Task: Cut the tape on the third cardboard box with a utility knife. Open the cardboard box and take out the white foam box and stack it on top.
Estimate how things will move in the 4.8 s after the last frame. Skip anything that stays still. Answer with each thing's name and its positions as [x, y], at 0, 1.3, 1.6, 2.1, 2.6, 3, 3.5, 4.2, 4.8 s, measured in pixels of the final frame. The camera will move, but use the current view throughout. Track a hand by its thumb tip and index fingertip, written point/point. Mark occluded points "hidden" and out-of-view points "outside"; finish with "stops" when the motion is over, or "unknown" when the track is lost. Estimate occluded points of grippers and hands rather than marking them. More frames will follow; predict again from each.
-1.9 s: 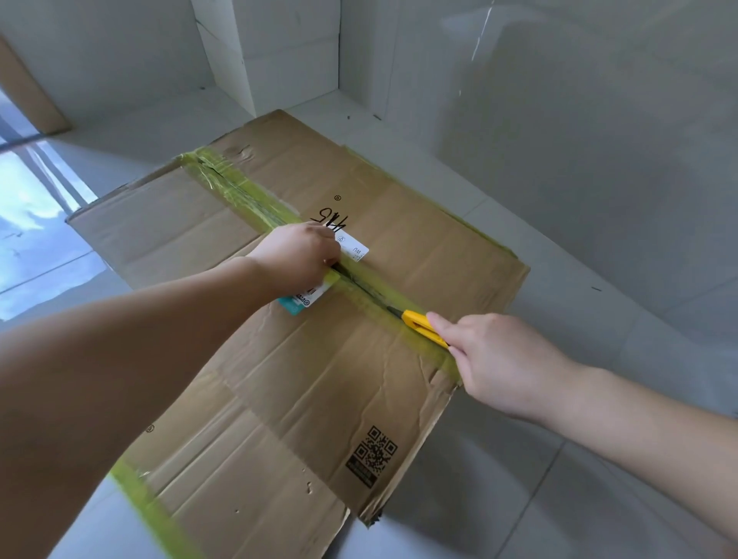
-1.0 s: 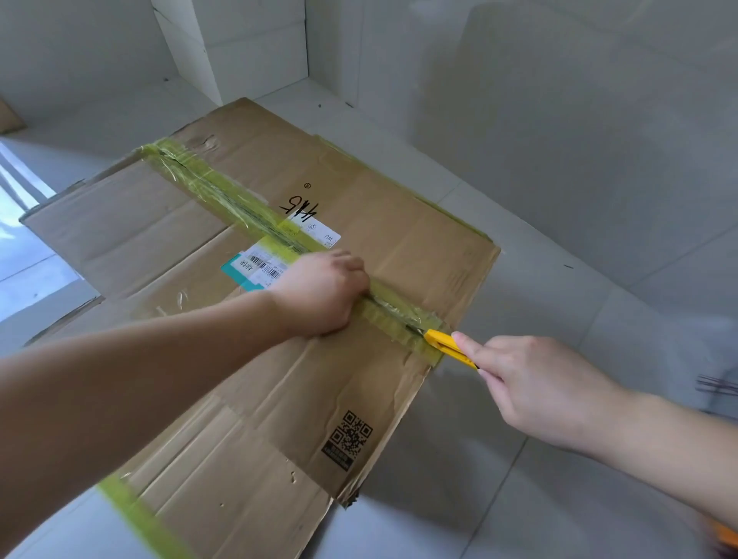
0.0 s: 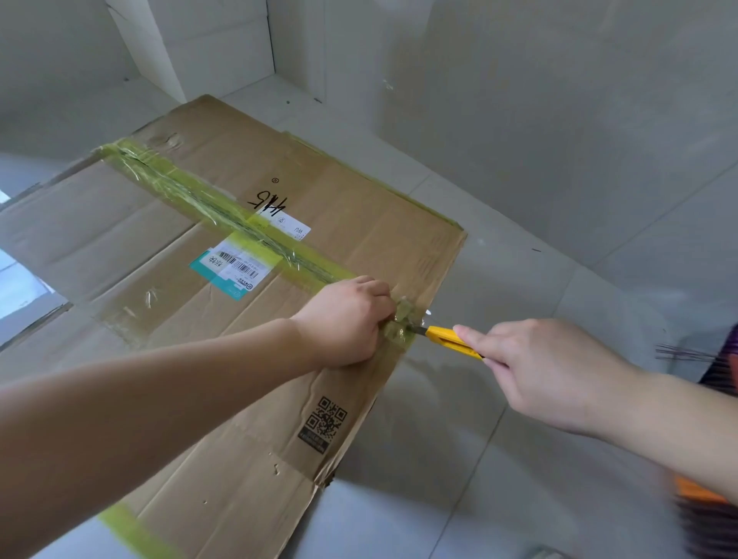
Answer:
large cardboard box with yellow tape: [248, 277] [260, 270] [260, 270] [260, 270] [260, 270] [260, 270] [260, 270] [260, 270] [262, 291]
yellow utility knife: [457, 342] [391, 278] [374, 275] [532, 262] [590, 284] [577, 282] [575, 280] [570, 276] [570, 276]
left hand: [369, 319]/[383, 324] [377, 272]/[370, 276] [356, 269]/[351, 272] [477, 248]/[484, 225] [524, 300]/[532, 286] [528, 297]/[535, 284] [508, 272]/[514, 264] [275, 280]/[316, 273] [292, 273]/[315, 261]
right hand: [478, 346]/[440, 311] [415, 289]/[436, 298] [435, 295]/[398, 257] [556, 286]/[554, 265] [606, 296]/[595, 289] [573, 293]/[574, 292] [523, 246]/[525, 242] [349, 295]/[343, 258] [347, 288]/[319, 255]

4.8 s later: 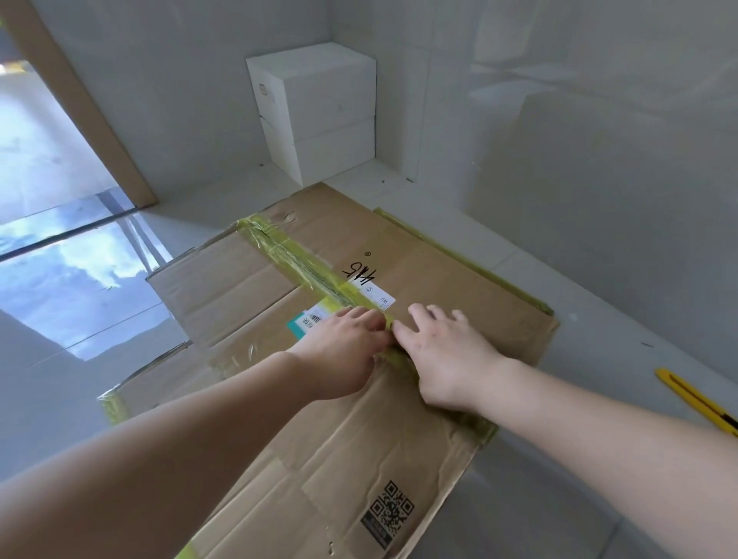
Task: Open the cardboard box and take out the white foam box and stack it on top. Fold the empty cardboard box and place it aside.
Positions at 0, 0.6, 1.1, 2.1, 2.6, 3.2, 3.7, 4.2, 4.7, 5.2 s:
large cardboard box with yellow tape: [340, 352] [368, 316] [361, 324] [363, 367] [352, 374] [374, 359] [343, 366] [275, 309] [280, 315] [302, 348]
left hand: [373, 346]/[395, 336] [393, 348]/[407, 323] [400, 337]/[403, 328] [282, 263]/[307, 271] [292, 277]/[313, 285] [454, 386]/[480, 381] [308, 360]/[319, 353] [204, 249]/[204, 195] [164, 285]/[169, 268] [331, 443]/[363, 356]
right hand: [424, 368]/[400, 331] [534, 207]/[513, 176] [477, 293]/[494, 258] outside/[257, 519] [292, 366]/[343, 377] [505, 463]/[514, 388] [383, 362]/[418, 350] [309, 321]/[333, 299] [313, 271]/[342, 264] [475, 293]/[496, 252]

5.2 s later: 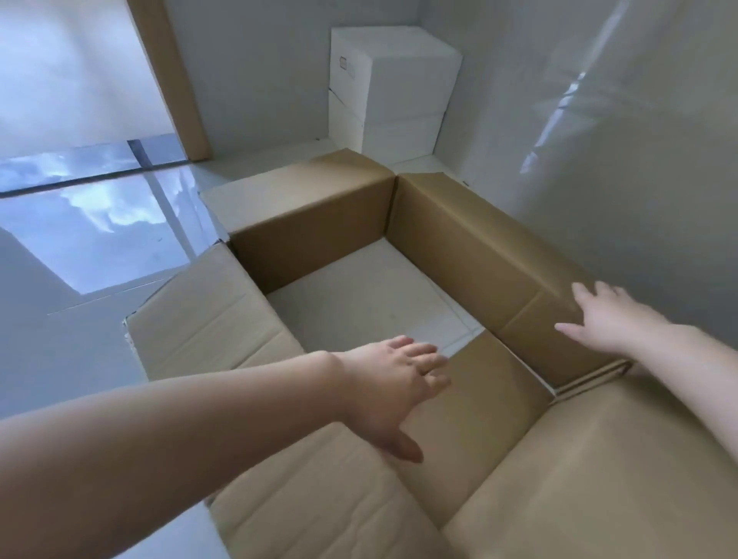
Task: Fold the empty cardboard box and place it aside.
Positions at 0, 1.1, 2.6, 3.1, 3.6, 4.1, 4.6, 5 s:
large cardboard box with yellow tape: [398, 346] [446, 345] [451, 286] [435, 272] [456, 271] [481, 274] [425, 296] [423, 297]
left hand: [428, 447]/[457, 364] [431, 481]/[434, 464] [438, 297]/[452, 287] [433, 291]/[427, 272] [430, 296]/[420, 252] [508, 226]/[477, 131] [357, 388]/[377, 353] [347, 425]/[374, 387]
right hand: [555, 318]/[580, 280] [590, 345]/[608, 315] [696, 316]/[679, 302] outside/[699, 241] [654, 314]/[658, 269] [645, 282]/[702, 249] [591, 319]/[628, 299] [609, 292]/[626, 276]

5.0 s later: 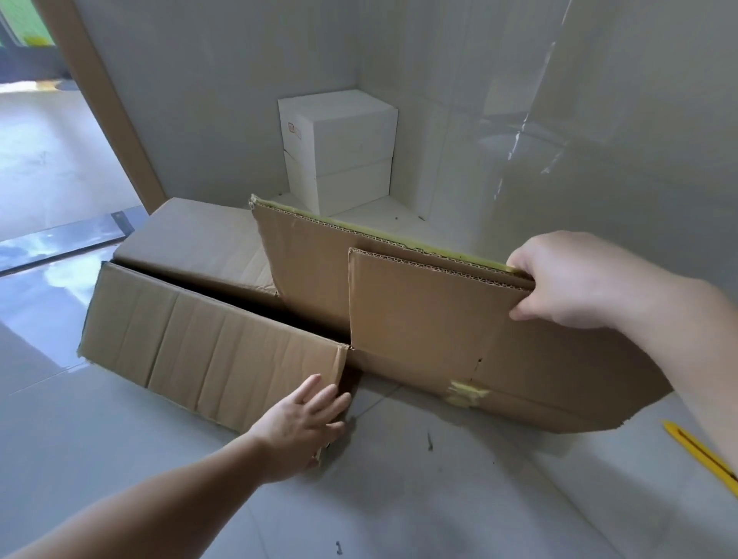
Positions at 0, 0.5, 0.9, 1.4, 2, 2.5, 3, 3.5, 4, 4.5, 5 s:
large cardboard box with yellow tape: [352, 334] [352, 342] [342, 340] [360, 353] [342, 361] [351, 356] [335, 328] [331, 325] outside [370, 260] [356, 410]
left hand: [302, 474]/[329, 430] [302, 384]/[324, 339] [352, 310]/[334, 285] [380, 330]/[365, 304] [350, 327]/[372, 307] [329, 259]/[326, 239] [320, 221]/[311, 244] [285, 252]/[285, 244] outside [251, 224]/[283, 228] [194, 384]/[237, 370]
right hand: [507, 310]/[518, 294] [537, 332]/[537, 325] [476, 339]/[467, 335] [385, 311]/[395, 309] [346, 335]/[370, 331] [400, 414]/[406, 391] [355, 300]/[388, 307] [424, 316]/[417, 261] outside [401, 342]/[389, 353] [250, 488]/[290, 465]

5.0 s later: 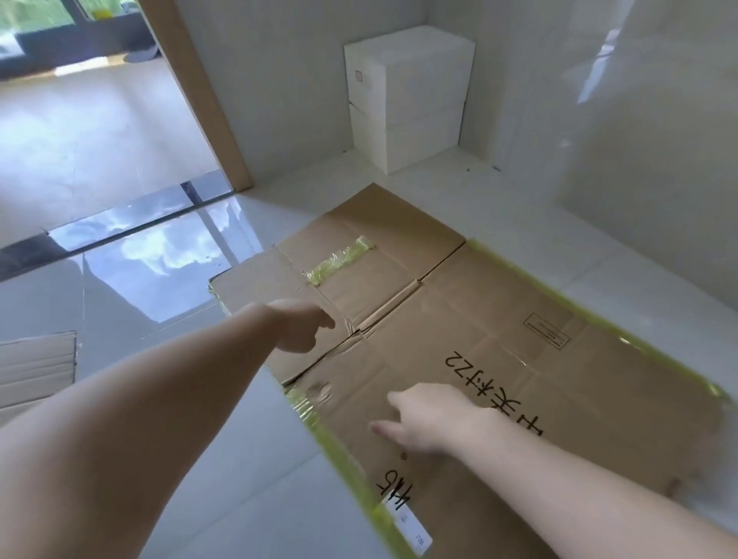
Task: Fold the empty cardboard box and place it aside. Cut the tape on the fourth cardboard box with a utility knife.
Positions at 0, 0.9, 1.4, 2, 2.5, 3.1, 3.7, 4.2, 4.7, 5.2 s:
large cardboard box with yellow tape: [461, 357] [443, 353] [439, 352] [448, 362] [451, 369] [591, 453] stops
SF Express cardboard box: [35, 371] [35, 371] [35, 371] [35, 371] [35, 371] [35, 371] [35, 371] outside outside outside
left hand: [303, 330]/[335, 319] [394, 330]/[379, 301] [438, 282]/[430, 261] [437, 302]/[420, 280] [395, 384]/[385, 351] [234, 354]/[214, 329] outside outside [63, 301]/[28, 307] outside
right hand: [370, 420]/[396, 404] [482, 378]/[508, 344] [506, 353]/[544, 339] [429, 429]/[457, 407] [413, 457]/[433, 403] [343, 345]/[348, 328] [259, 371]/[261, 350] [206, 407]/[215, 392] [238, 340]/[256, 303] outside

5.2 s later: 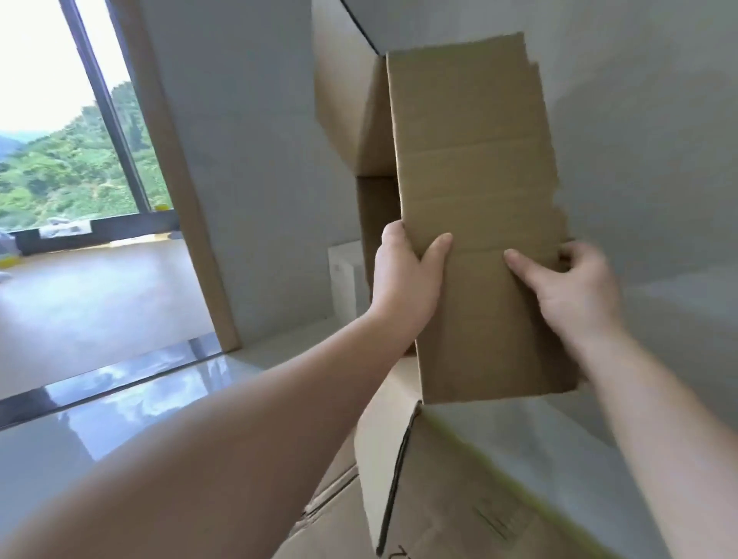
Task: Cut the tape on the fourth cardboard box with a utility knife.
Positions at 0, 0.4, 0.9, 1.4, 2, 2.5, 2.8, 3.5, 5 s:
yellow utility knife: hidden hidden hidden hidden hidden hidden hidden outside [600, 527]
SF Express cardboard box: [450, 242] [463, 315] [419, 450] [409, 481] [403, 474] [355, 485] [351, 463] stops
left hand: [444, 228]/[425, 224] [346, 355]/[365, 295] [316, 498]/[326, 496] [360, 482]/[363, 465] [386, 478]/[383, 451] [447, 476]/[444, 447] [628, 524]/[627, 495] outside [535, 520]/[527, 523]
right hand: [502, 251]/[531, 249] [416, 357]/[403, 358] [372, 423]/[386, 388] [408, 447]/[414, 452] [449, 410]/[476, 387] [473, 452]/[497, 426] [653, 510]/[674, 498] outside [618, 541]/outside

